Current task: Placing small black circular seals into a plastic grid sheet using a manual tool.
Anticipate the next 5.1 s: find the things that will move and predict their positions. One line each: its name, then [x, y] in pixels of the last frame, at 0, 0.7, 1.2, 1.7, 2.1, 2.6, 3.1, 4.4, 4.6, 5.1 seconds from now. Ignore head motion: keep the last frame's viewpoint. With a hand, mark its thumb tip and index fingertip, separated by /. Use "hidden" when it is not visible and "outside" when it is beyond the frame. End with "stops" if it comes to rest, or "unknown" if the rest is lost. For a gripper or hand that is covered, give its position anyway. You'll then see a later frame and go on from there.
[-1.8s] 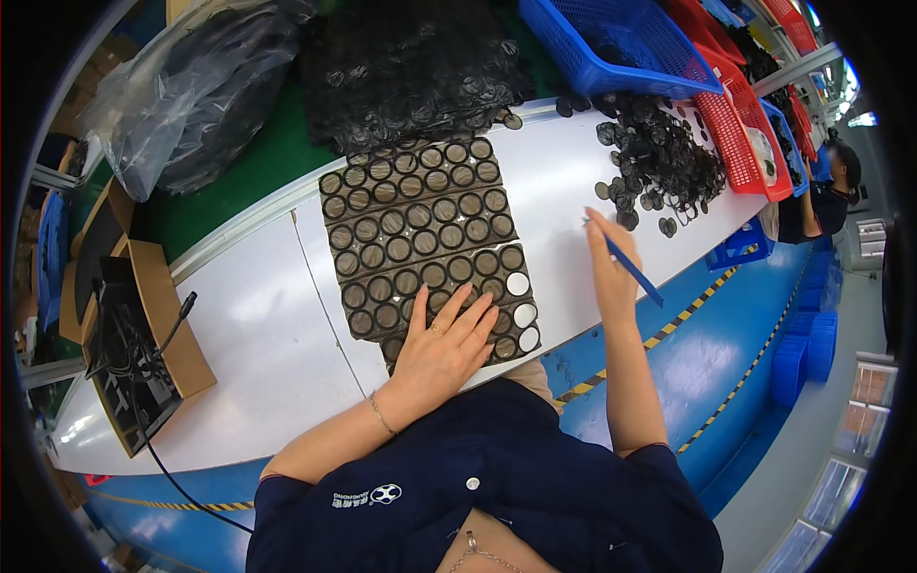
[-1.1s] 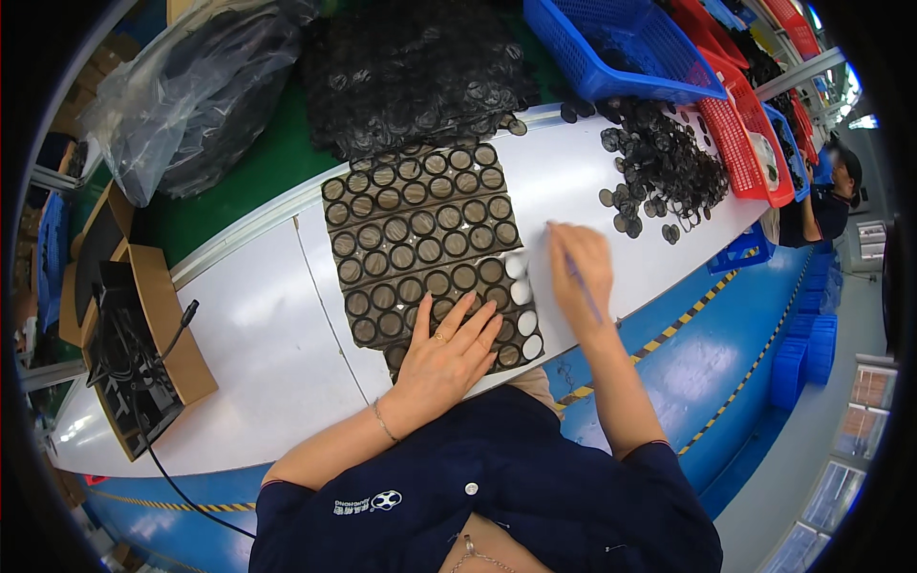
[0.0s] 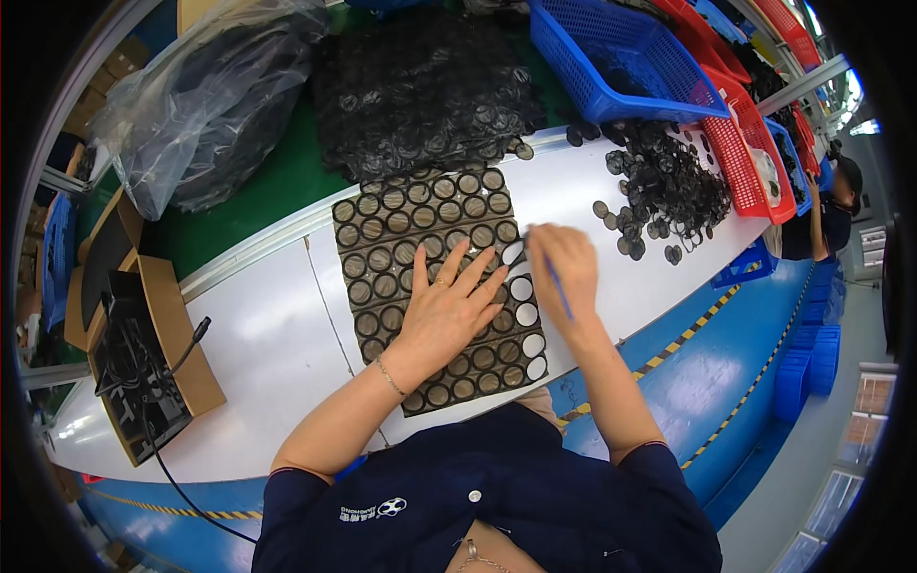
blue hand tool: [553, 278] [563, 244] [615, 218] [553, 210] [551, 216] [551, 180] [547, 181] [542, 188] [527, 185] [490, 218]
left hand: [494, 308]/[501, 271] [490, 287]/[495, 251] [488, 280]/[492, 240] [480, 276]/[476, 234] unknown
right hand: [542, 238]/[542, 224] [511, 234]/[506, 232] [568, 193]/[571, 182] [503, 202]/[500, 202] [501, 208]/[501, 201] [505, 170]/[498, 172] [498, 178]/[493, 179] [492, 176]/[488, 177] [476, 183]/[474, 183] [477, 184]/[479, 175]

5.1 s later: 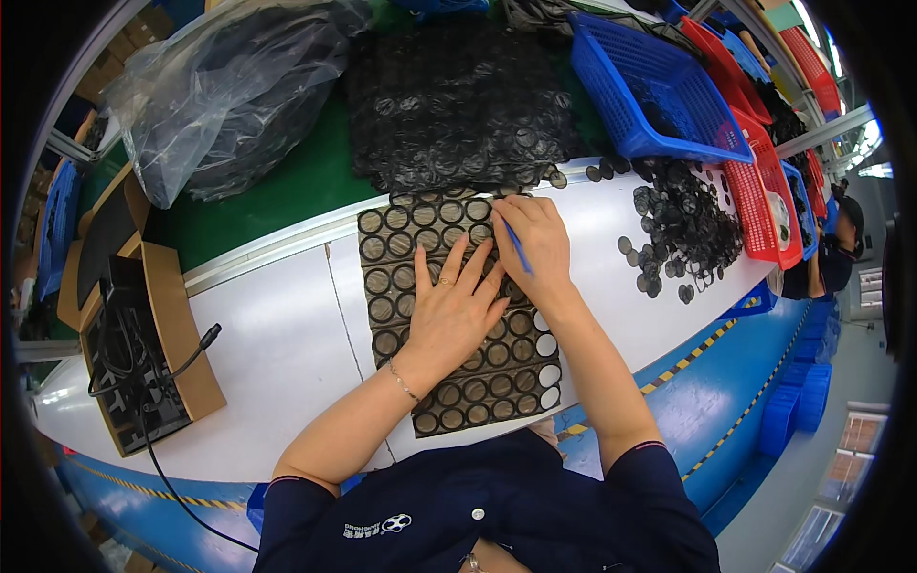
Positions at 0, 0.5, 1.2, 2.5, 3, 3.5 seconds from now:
blue hand tool: [516, 244] [565, 239] [537, 262] [602, 269] [569, 301] [527, 342]
small black mesh disc: hidden hidden [504, 231] [572, 218] stops
right hand: [507, 208]/[509, 198] [511, 231]/[507, 227] [505, 238]/[507, 225] [577, 239]/[585, 223] [520, 289]/[514, 281] [522, 291]/[522, 277]

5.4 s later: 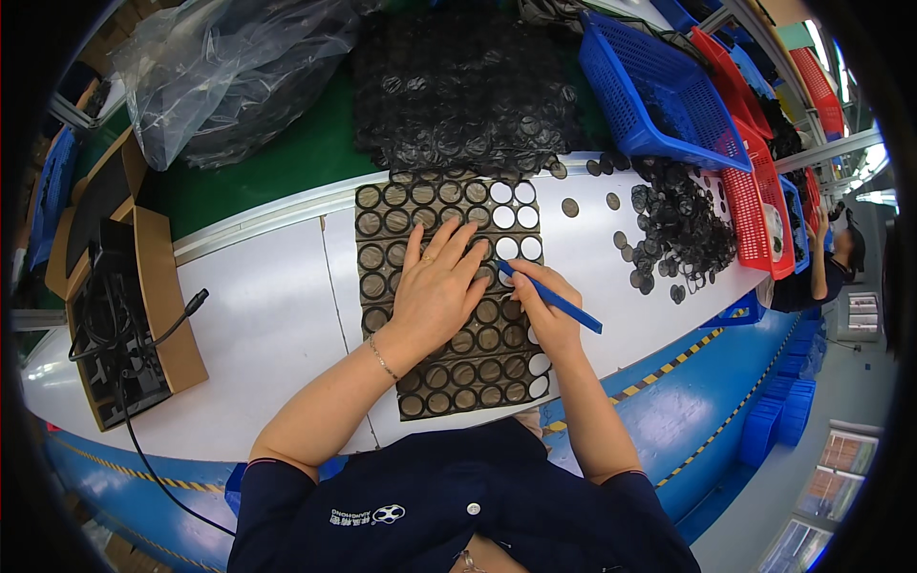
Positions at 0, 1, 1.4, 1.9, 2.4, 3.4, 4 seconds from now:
blue hand tool: [553, 298] [655, 296] [574, 322] [561, 349] [523, 378] [562, 368] [536, 394]
right hand: [516, 279]/[512, 265] [640, 269]/[629, 259] [543, 299]/[529, 289] [520, 326]/[519, 316] [514, 328]/[513, 312] [522, 345]/[514, 333] [525, 345]/[527, 328]

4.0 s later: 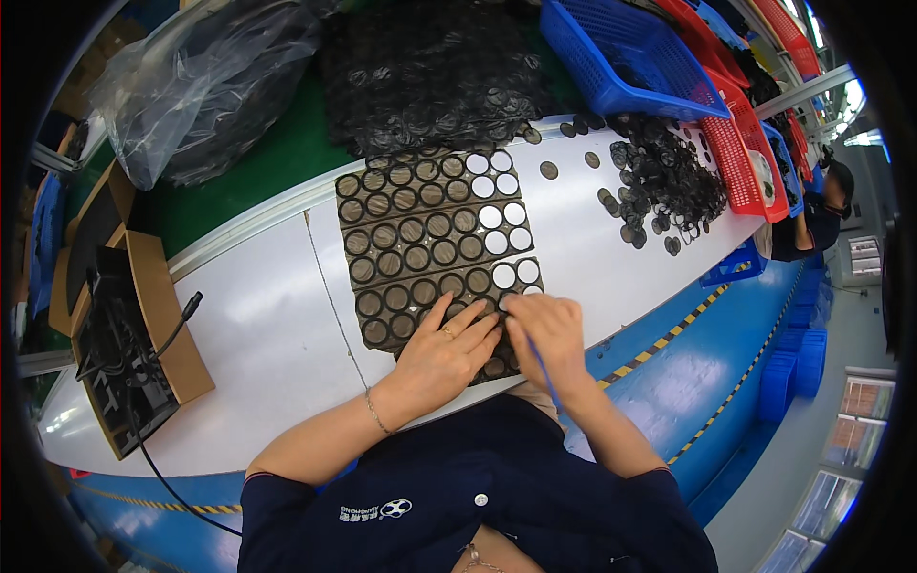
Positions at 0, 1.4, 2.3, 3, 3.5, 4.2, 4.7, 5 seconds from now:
blue hand tool: [540, 361] [619, 317] [565, 371] [586, 374] [563, 394] [606, 355] [563, 397] [563, 397]
left hand: [477, 355]/[493, 334] [485, 384]/[496, 359] [484, 390]/[499, 365] [485, 395]/[497, 377] stops
right hand: [523, 312]/[523, 295] [591, 282]/[590, 263] [517, 348]/[518, 337] [544, 336]/[542, 325] [517, 367]/[518, 357] [562, 319]/[561, 305] [517, 371]/[519, 361] [517, 371]/[519, 362]

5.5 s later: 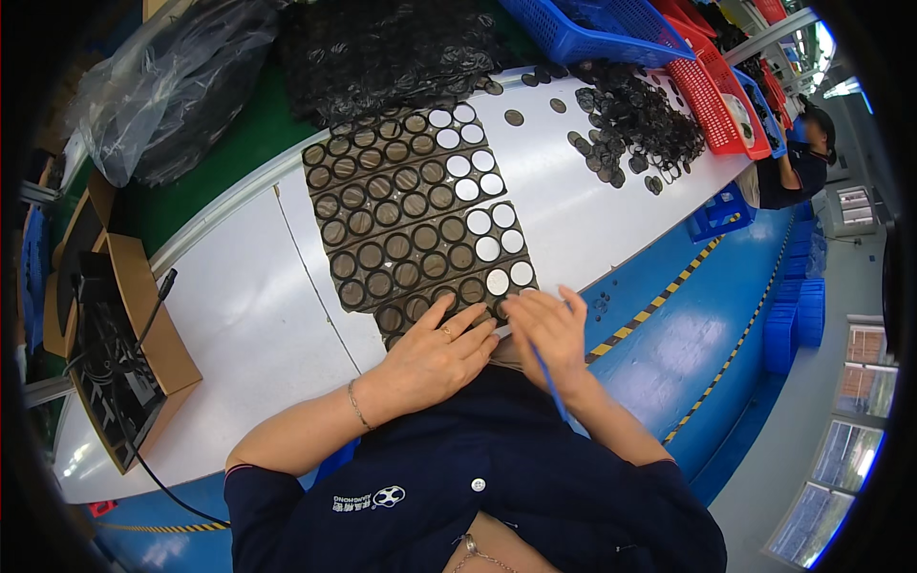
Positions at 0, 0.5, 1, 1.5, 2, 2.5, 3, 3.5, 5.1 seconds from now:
blue hand tool: [543, 367] [567, 339] [562, 347] [649, 212] [571, 310] [544, 353] [529, 363] [546, 319] [538, 267]
small black mesh disc: hidden hidden hidden hidden hidden hidden hidden [473, 293] [568, 179]
left hand: [477, 362]/[492, 338] [475, 360]/[492, 337] [474, 358]/[494, 333] [475, 358]/[494, 336] [438, 356]/[455, 331] [450, 365]/[467, 329] [450, 364]/[466, 333] [452, 362]/[465, 336] [448, 314]/[452, 276]
right hand: [525, 310]/[521, 296] [513, 316]/[513, 304] [509, 325]/[510, 315] [608, 185]/[604, 172] [516, 291]/[515, 277] [487, 333]/[487, 324] [507, 305]/[502, 291] [483, 306]/[479, 295] [481, 262]/[476, 256]

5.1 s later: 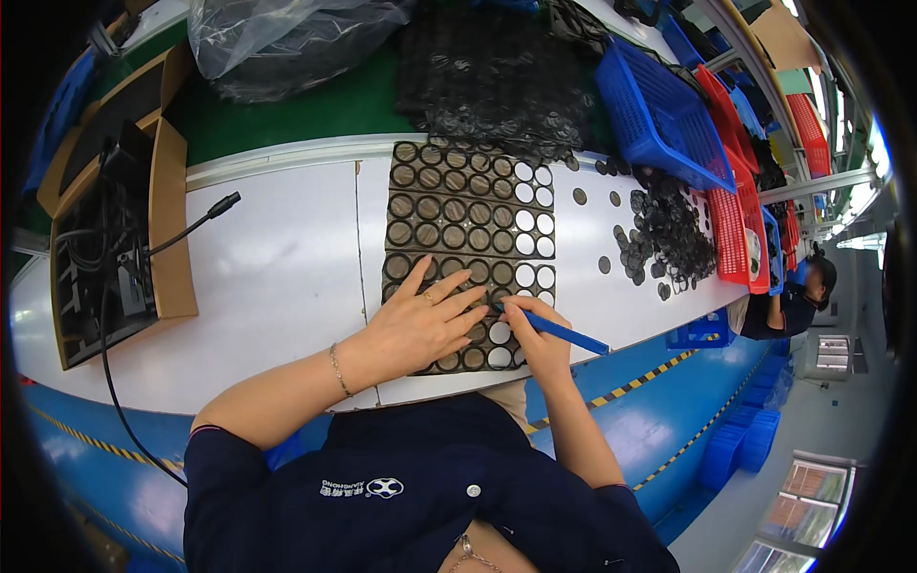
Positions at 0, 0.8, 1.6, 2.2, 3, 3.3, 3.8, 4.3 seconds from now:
blue hand tool: [556, 329] [580, 298] [523, 321] [560, 268] [629, 260] [561, 245] [517, 273] [557, 215]
left hand: [465, 343]/[481, 311] [468, 329]/[481, 285] [465, 328]/[476, 284] [472, 280]/[481, 243] [475, 280]/[485, 241] [470, 279]/[478, 233] [468, 280]/[475, 233] unknown
right hand: [509, 308]/[505, 302] [541, 268]/[535, 262] [495, 282]/[498, 268] [516, 248]/[508, 238] [602, 226]/[606, 214] [513, 224]/[506, 220] [510, 228]/[513, 211] [511, 194]/[505, 193]

